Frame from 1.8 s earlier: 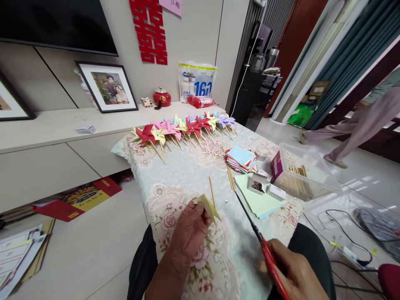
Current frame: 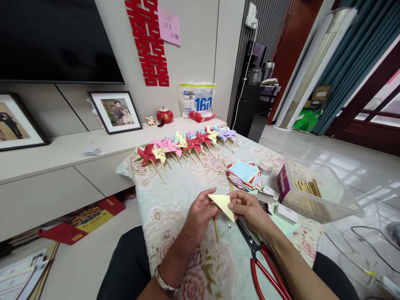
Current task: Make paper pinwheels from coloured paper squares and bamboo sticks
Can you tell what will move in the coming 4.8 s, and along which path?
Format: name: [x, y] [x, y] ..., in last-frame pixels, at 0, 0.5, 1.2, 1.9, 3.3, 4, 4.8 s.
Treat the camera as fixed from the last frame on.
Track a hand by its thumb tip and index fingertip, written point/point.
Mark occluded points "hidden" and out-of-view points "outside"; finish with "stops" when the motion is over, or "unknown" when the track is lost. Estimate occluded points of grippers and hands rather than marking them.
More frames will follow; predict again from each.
pale yellow paper square: [223, 204] [222, 206] [221, 202] [220, 209] [221, 199] [218, 199] [218, 196]
left hand: [220, 207]/[216, 191] [222, 210]/[220, 197] [216, 200]/[212, 201] [217, 201]/[212, 204] [226, 197]/[222, 190] [221, 197]/[218, 193] [223, 199]/[222, 194]
right hand: [226, 205]/[226, 202] [226, 207]/[224, 203] [229, 200]/[222, 194] [225, 211]/[222, 195] [229, 204]/[229, 185] [236, 199]/[236, 195] [224, 213]/[221, 218]

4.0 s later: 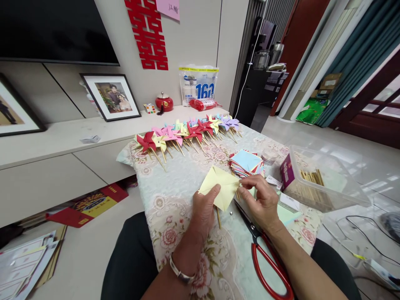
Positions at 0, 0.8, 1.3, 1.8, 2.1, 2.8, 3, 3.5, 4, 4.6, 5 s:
pale yellow paper square: [221, 187] [221, 184] [223, 186] [224, 188] [224, 187] [229, 197] [229, 199] [231, 201] [232, 196] [225, 194] [215, 190]
left hand: [224, 185]/[220, 181] [226, 187]/[225, 183] [226, 190]/[225, 187] [225, 190]/[228, 188] [228, 193]/[228, 192] [229, 198]/[228, 199] [229, 201]/[228, 201] [231, 202]/[229, 202] [235, 199]/[234, 187] [227, 194]/[226, 187] [217, 190]/[216, 185]
right hand: [240, 187]/[239, 183] [227, 201]/[224, 206] [227, 196]/[232, 201] [228, 197]/[233, 202] [229, 197]/[234, 203] [237, 189]/[234, 172] [232, 199]/[228, 177] [232, 203]/[228, 179] [233, 194]/[233, 176] [237, 187]/[238, 173] [235, 190]/[231, 193]

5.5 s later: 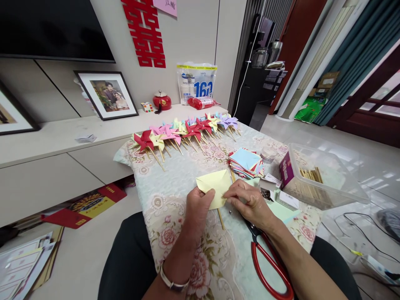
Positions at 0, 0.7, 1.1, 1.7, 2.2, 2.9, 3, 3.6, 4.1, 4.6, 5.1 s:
pale yellow paper square: [216, 188] [222, 190] [223, 190] [224, 190] [223, 191] [231, 205] [232, 204] [234, 203] [237, 192] [236, 191] [223, 192]
left hand: [216, 190]/[216, 185] [224, 196]/[225, 192] [225, 197]/[225, 192] [226, 198]/[226, 193] [224, 198]/[224, 195] [222, 207]/[225, 208] [226, 207]/[228, 208] [229, 206]/[232, 207] [226, 171]/[230, 178] [243, 192]/[238, 184] [224, 190]/[222, 187]
right hand: [228, 197]/[223, 199] [230, 198]/[232, 204] [231, 198]/[234, 204] [232, 198]/[234, 203] [228, 199]/[233, 204] [237, 199]/[226, 178] [236, 204]/[226, 178] [234, 205]/[225, 179] [241, 192]/[238, 168] [239, 190]/[239, 168] [244, 181]/[245, 169]

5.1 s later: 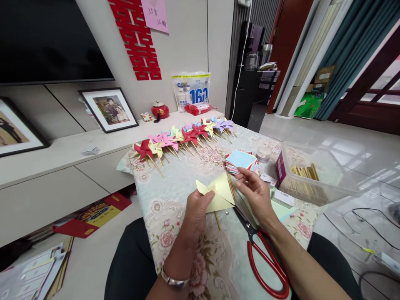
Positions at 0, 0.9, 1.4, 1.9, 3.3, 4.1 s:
pale yellow paper square: [217, 193] [215, 195] [218, 198] [219, 198] [221, 206] [225, 207]
left hand: [217, 192]/[217, 189] [218, 195]/[218, 193] [222, 197]/[221, 195] [223, 199]/[222, 196] [219, 208]/[220, 208] [219, 209]/[226, 207]
right hand: [235, 182]/[237, 170] [222, 201]/[224, 204] [225, 201]/[229, 205] [225, 202]/[230, 206] [224, 205]/[219, 178] [229, 206]/[219, 181]

